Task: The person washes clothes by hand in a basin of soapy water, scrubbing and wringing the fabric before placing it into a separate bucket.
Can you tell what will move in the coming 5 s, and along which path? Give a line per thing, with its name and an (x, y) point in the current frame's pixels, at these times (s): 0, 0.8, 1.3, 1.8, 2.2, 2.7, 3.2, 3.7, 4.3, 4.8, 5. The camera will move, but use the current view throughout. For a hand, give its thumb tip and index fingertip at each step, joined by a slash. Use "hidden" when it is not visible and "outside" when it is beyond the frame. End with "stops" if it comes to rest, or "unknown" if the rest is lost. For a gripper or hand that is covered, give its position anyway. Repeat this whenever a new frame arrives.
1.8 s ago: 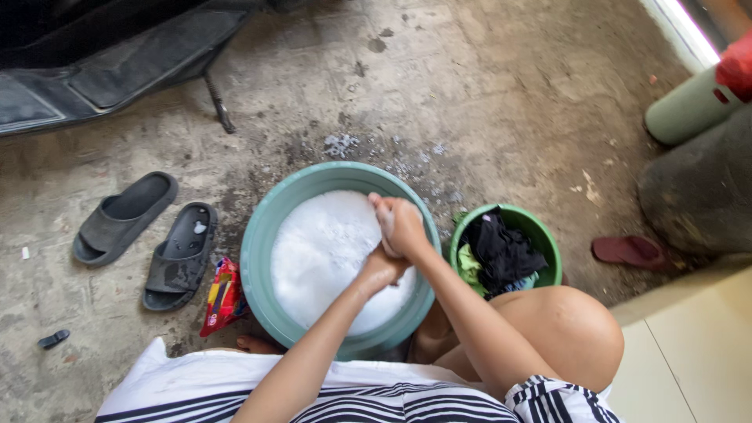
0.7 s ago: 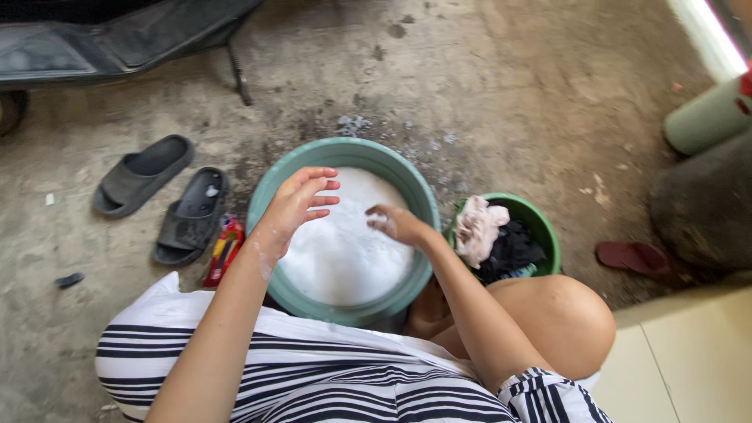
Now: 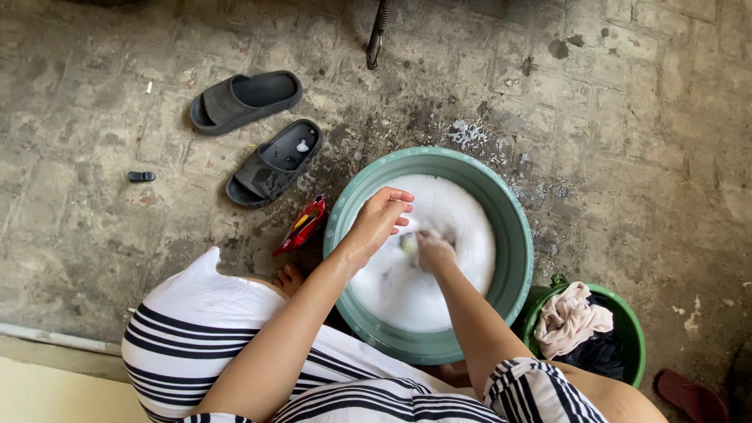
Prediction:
yellow garment: (408, 244) (452, 228) (458, 208) (439, 215) (437, 200) (436, 215) (432, 203) (427, 229) (422, 234) (412, 269) (404, 249)
left hand: (401, 205)/(409, 203) (424, 243)/(437, 228) (408, 178)/(423, 180) (405, 167)/(421, 176) (397, 161)/(417, 154) (425, 182)/(444, 172) (394, 162)/(408, 154) (410, 213)/(417, 203) (410, 212)/(409, 201) (405, 205)/(406, 195) (402, 206)/(402, 195)
right hand: (423, 255)/(419, 236) (450, 234)/(457, 214) (501, 215)/(516, 199) (478, 220)/(482, 212) (478, 221)/(478, 216) (453, 221)/(460, 208) (487, 226)/(468, 213) (454, 227)/(437, 203) (435, 283)/(426, 268) (400, 232)/(402, 217) (422, 223)/(424, 213)

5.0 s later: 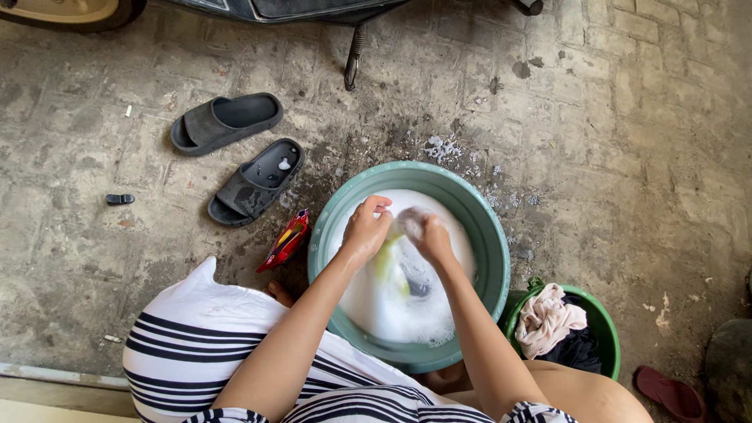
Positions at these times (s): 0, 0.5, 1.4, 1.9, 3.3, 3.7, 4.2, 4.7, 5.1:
yellow garment: (389, 256) (406, 245) (391, 221) (412, 243) (421, 276) (397, 240) (392, 241) (425, 253) (422, 242)
left hand: (386, 214)/(386, 204) (391, 228)/(387, 220) (378, 211)/(391, 218) (410, 225)/(398, 225) (400, 229)/(398, 221) (399, 218)/(414, 224) (386, 211)/(399, 222) (431, 243)/(432, 228) (404, 233)/(410, 220)
right hand: (405, 231)/(406, 221) (409, 260)/(412, 262) (383, 227)/(387, 216) (424, 242)/(434, 246) (413, 269)/(414, 267) (400, 238)/(402, 239) (396, 229)/(393, 240) (431, 234)/(419, 224) (428, 258)/(430, 245)

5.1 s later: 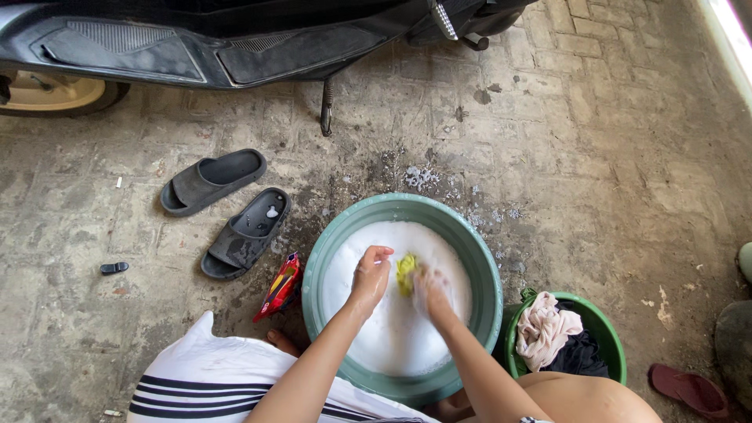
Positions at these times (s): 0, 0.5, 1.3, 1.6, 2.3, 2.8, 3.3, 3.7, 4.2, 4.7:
yellow garment: (407, 273) (391, 268) (383, 260) (376, 252) (385, 246) (382, 319) (382, 262) (373, 281) (394, 290) (394, 272)
left hand: (384, 266)/(389, 253) (375, 251)/(377, 260) (361, 240)/(364, 243) (362, 238)/(384, 244) (384, 246)/(381, 250) (383, 262)/(372, 250) (371, 252)/(374, 259) (363, 254)/(369, 264) (399, 253)/(394, 269) (391, 250)/(389, 254)
right hand: (414, 287)/(415, 274) (395, 244)/(393, 249) (374, 249)/(373, 244) (359, 261)/(368, 256) (387, 254)/(390, 227) (385, 325)/(384, 318) (402, 234)/(392, 243) (374, 271)/(370, 291) (403, 278)/(406, 262) (399, 287)/(402, 271)

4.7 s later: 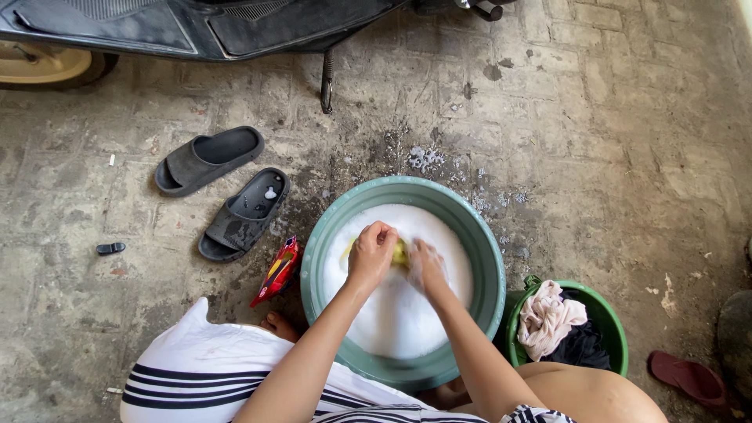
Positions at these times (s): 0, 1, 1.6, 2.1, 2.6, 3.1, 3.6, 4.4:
yellow garment: (396, 253) (383, 271) (393, 249) (409, 241) (358, 230) (403, 258) (377, 244) (397, 250)
left hand: (393, 230)/(391, 235) (379, 238)/(391, 242) (389, 237)/(390, 243) (393, 253)/(392, 251) (364, 222)/(375, 227) (403, 255)/(399, 259) (382, 227)/(382, 241) (391, 249)/(383, 239)
right hand: (401, 267)/(405, 251) (370, 230)/(381, 246) (403, 218)/(400, 232) (408, 280)/(413, 264) (360, 236)/(368, 229) (412, 231)/(414, 242) (412, 263)/(413, 259) (398, 258)/(399, 249)

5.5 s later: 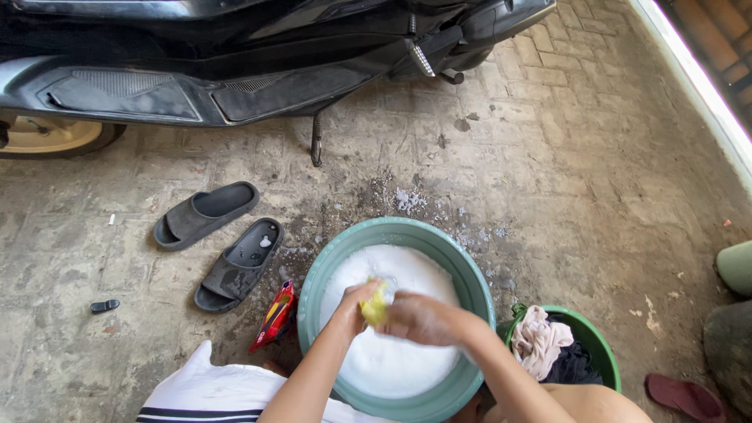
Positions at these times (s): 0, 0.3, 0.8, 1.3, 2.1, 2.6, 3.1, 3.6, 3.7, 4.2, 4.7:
yellow garment: (375, 307) (412, 295) (411, 295) (414, 295) (570, 337) (594, 364) stops
teal plastic basin: (397, 320) (397, 320) (397, 320) (397, 320) (397, 320) (397, 320) (397, 320) (411, 309) (417, 315) (420, 310) (429, 284)
left hand: (378, 275)/(387, 283) (415, 284)/(422, 280) (418, 303)/(414, 293) (418, 323)/(410, 323) (510, 332)/(509, 306) (473, 318)/(476, 308) (359, 314)/(331, 289) (323, 320)/(301, 319) (322, 320)/(301, 320) (336, 302)/(320, 300) (352, 257)/(343, 258)
right hand: (387, 334)/(392, 326) (408, 269)/(415, 251) (400, 265)/(390, 268) (396, 267)/(412, 286) (559, 295)/(570, 298) (479, 317)/(488, 298) (429, 332)/(435, 301) outside/(371, 378) outside/(383, 386) (438, 387)/(405, 355) (449, 325)/(430, 307)

